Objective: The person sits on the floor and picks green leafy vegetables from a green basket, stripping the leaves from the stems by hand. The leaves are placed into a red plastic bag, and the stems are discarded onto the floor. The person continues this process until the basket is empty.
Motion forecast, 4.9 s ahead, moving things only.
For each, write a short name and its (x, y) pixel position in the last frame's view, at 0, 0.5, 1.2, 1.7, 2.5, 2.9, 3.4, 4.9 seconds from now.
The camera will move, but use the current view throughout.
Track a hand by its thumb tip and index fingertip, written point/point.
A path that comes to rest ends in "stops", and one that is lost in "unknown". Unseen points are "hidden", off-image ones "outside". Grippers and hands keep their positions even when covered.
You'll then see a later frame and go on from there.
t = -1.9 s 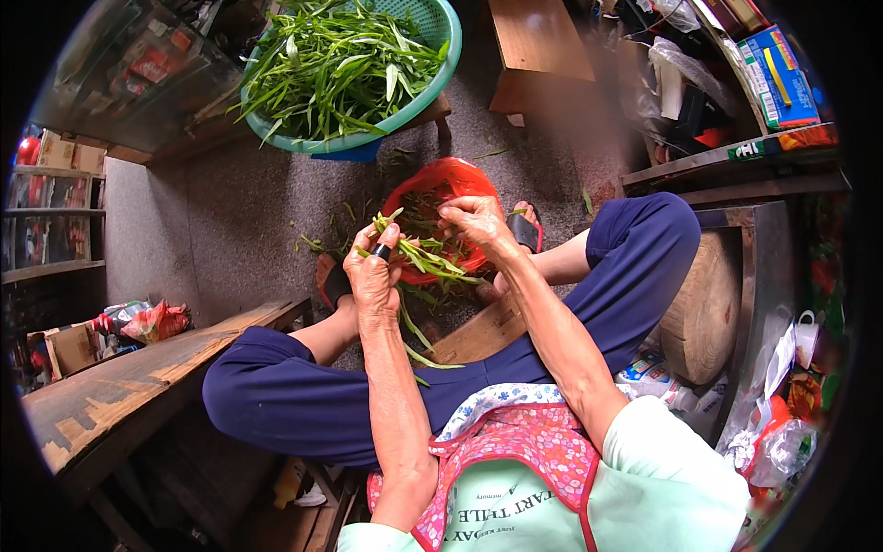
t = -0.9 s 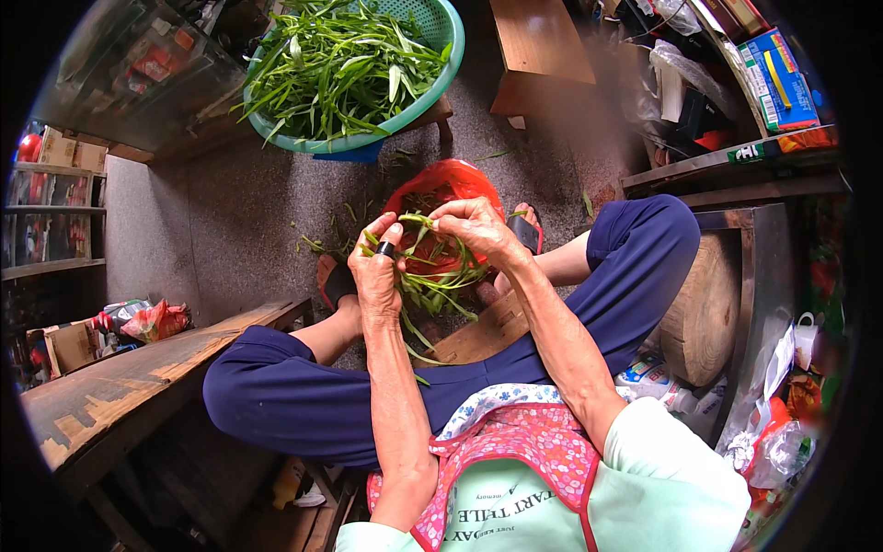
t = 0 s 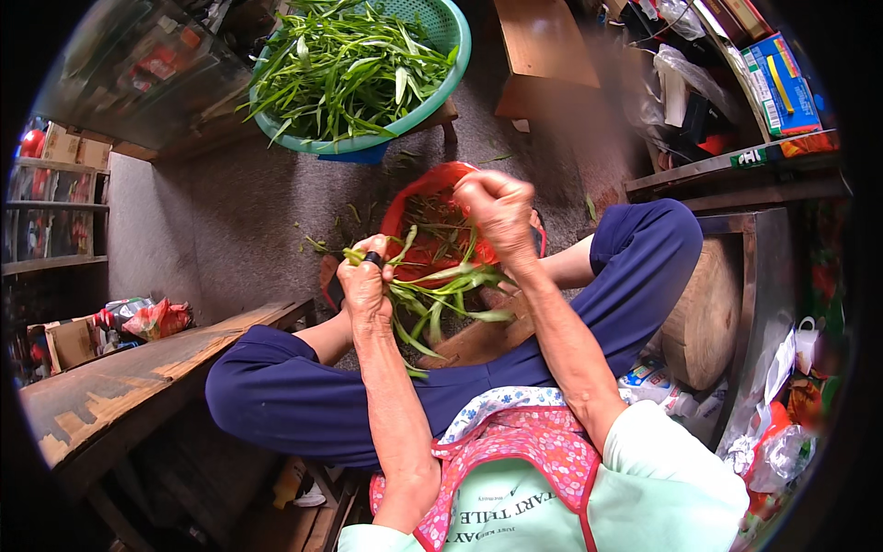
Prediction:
small bunch of leafy stalks: (421, 290) (403, 293) (422, 260) (420, 263) (426, 261) (427, 250) (408, 272) (427, 248)
left hand: (377, 236)/(380, 239) (370, 256)/(368, 264) (376, 268)/(368, 250) (391, 253)/(385, 231) (403, 243)/(400, 228) (410, 244)/(407, 234) (395, 238)/(382, 228) (391, 242)/(394, 238)
right hand: (465, 186)/(458, 191) (394, 67)/(411, 35) (447, 254)/(437, 254) (454, 266)/(445, 259) (442, 266)/(442, 273) (455, 226)/(448, 228) (409, 240)/(414, 238) (450, 254)/(453, 249)

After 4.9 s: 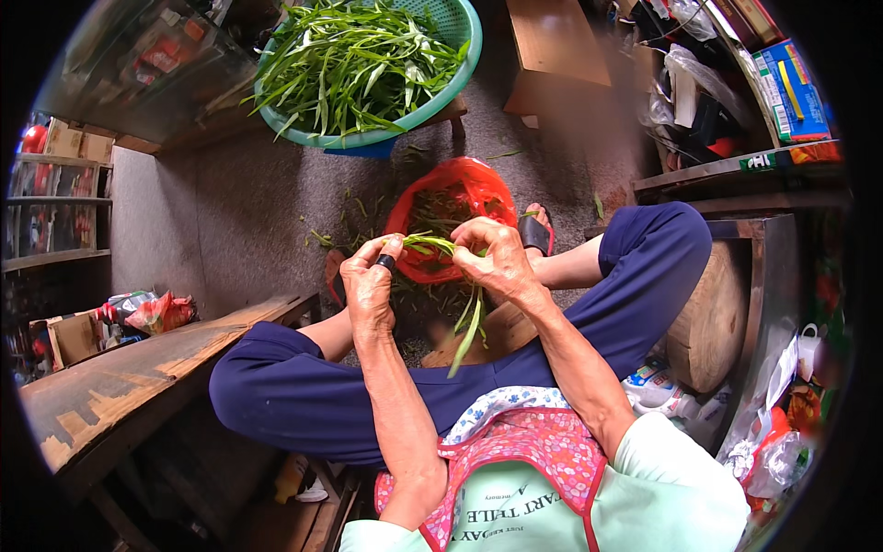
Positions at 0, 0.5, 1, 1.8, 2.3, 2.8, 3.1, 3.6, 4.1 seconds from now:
small bunch of leafy stalks: (435, 246) (443, 257) (398, 238) hidden hidden hidden hidden hidden hidden
leafy green sprig: hidden hidden hidden hidden (494, 208) (469, 225) (426, 234) (425, 216) (408, 265)
left hand: (398, 239)/(402, 234) (405, 246)/(408, 249) (370, 241)/(376, 231) (419, 268)/(422, 256) (418, 251)/(412, 217) (441, 217)/(444, 218) (401, 229)/(403, 223) (404, 213)/(410, 203) (373, 218)/(379, 222)
right hand: (459, 252)/(461, 247) (488, 208)/(484, 209) (430, 216)/(434, 212) (445, 226)/(442, 217) (499, 206)/(499, 206) (479, 227)/(473, 226) (479, 228)/(473, 218) (447, 224)/(442, 211) (476, 216)/(471, 220)

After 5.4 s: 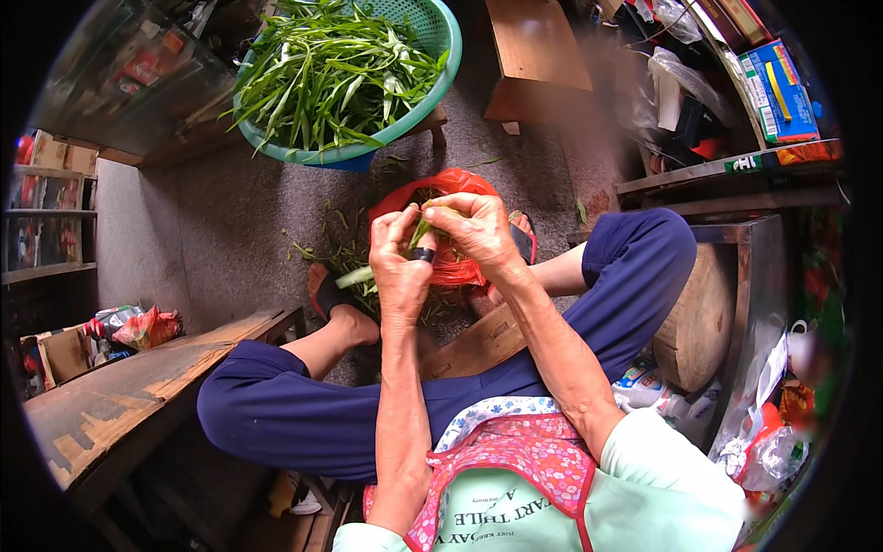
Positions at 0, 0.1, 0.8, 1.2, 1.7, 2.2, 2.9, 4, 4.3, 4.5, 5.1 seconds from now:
red plastic bag: (439, 225) (439, 225) (439, 225) (439, 225) (437, 228) (428, 234) (430, 270) (438, 254) (436, 247) (434, 235) (484, 220)
leafy green sprig: (417, 232) (426, 240) (434, 139) hidden hidden hidden hidden hidden hidden hidden hidden
left hand: (422, 236)/(415, 209) (396, 227)/(390, 209) (393, 299)/(389, 299) (405, 310)/(400, 308) (390, 290)/(388, 285) (368, 238)/(392, 231) (367, 255)/(387, 240) (347, 247)/(376, 231) (389, 272)/(383, 237) (363, 272)/(352, 239) (442, 273)/(403, 257)
right hand: (429, 210)/(424, 207) (441, 205)/(432, 203) (561, 9)/(542, 4) (369, 24)/(389, 5) (484, 215)/(498, 208) (434, 296)/(427, 278) (456, 219)/(452, 224) (508, 190)/(511, 196) (491, 193)/(499, 193) (507, 184)/(515, 185) (521, 192)/(495, 181)

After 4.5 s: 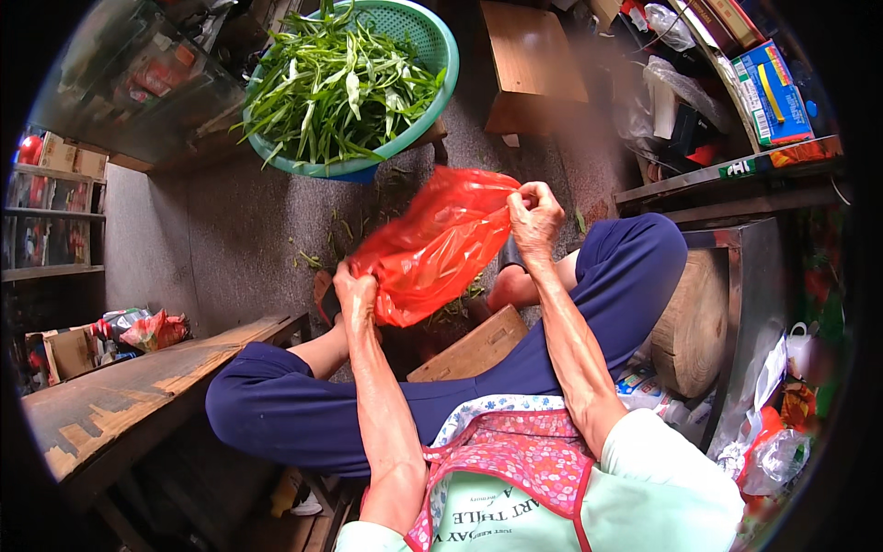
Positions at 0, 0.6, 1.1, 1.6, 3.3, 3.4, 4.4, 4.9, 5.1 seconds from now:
red plastic bag: (435, 246) (481, 231) (454, 219) (419, 283) (377, 229) (380, 227) (256, 160) (324, 146) (264, 155)
large handful of leafy greens: hidden hidden hidden hidden (335, 91) (335, 91) (326, 4) outside (296, 70)
left hand: (366, 280)/(356, 249) (441, 281)/(404, 266) (404, 276)/(393, 254) (350, 242)/(355, 219) (350, 170)/(338, 169) (351, 170)/(339, 170) (124, 90)/(133, 80) (248, 27)/(253, 10) (253, 37)/(266, 12)
right hand: (504, 196)/(512, 197) (517, 203)/(492, 193) (528, 192)/(505, 177) (496, 295)/(475, 291) (352, 139)/(329, 68) (355, 136)/(333, 67) (349, 11)/outside (335, 2)/outside (309, 117)/(311, 90)

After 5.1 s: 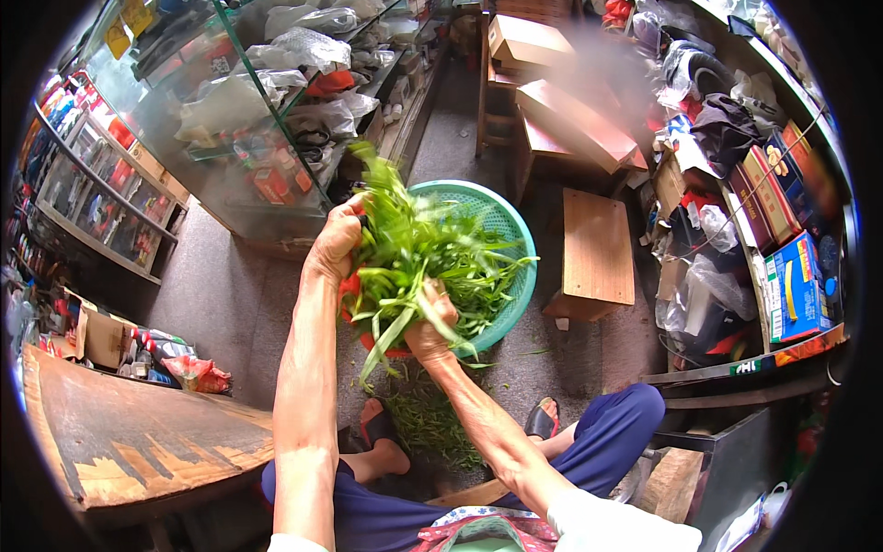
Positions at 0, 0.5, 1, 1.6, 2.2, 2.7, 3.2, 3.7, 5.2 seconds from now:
red plastic bag: (364, 315) (371, 267) (381, 307) (400, 316) (397, 334) (410, 323) (428, 318) (416, 364) (502, 410)
large handful of leafy greens: (407, 255) (425, 311) (440, 270) (444, 290) (454, 270) (442, 269) (434, 251) (435, 293) (519, 393)
left hand: (378, 217)/(391, 190) (396, 322)/(407, 259) (361, 310)/(355, 282) (362, 281)/(363, 254) (350, 270)/(379, 231) (278, 169)/(335, 132) (235, 169)/(303, 123) (271, 194)/(338, 168) (461, 459)/(469, 442)
right hand: (409, 299)/(416, 278) (387, 278)/(390, 268) (408, 309)/(410, 280) (475, 293)/(466, 253) (411, 295)/(415, 286) (457, 223)/(475, 188) (495, 237)/(471, 257) (393, 256)/(380, 250) (471, 433)/(467, 414)

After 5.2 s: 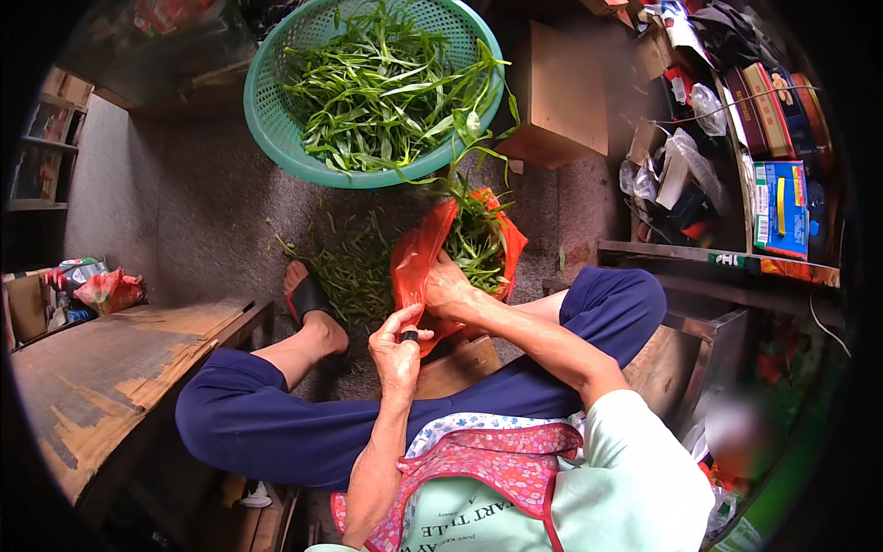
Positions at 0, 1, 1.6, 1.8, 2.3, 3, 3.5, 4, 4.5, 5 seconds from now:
red plastic bag: (455, 262) (446, 268) (468, 282) (472, 270) (474, 265) (425, 264) (440, 244) stops
green plastic basket: (374, 86) (374, 86) (374, 86) (374, 86) (374, 86) (374, 86) (382, 90) (391, 92) (391, 93) (401, 99)
large handful of leafy greens: (472, 241) (431, 286) (478, 297) (495, 283) (492, 286) (434, 266) (443, 233) stops
left hand: (410, 329)/(419, 306) (402, 325)/(390, 297) (462, 371)/(473, 354) (466, 364)/(465, 362) (442, 340)/(445, 314) (342, 269)/(331, 252) (341, 174)/(316, 156) (355, 181)/(329, 155) (366, 179)/(346, 164) (369, 191)/(355, 177)
right hand: (417, 295)/(408, 270) (454, 298)/(450, 291) (385, 243)/(389, 238) (380, 243)/(392, 236) (386, 236)/(389, 233) (471, 173)/(494, 136) (481, 113)/(496, 103) (456, 108)/(473, 57) (449, 201)/(495, 151) (411, 90)/(436, 35)

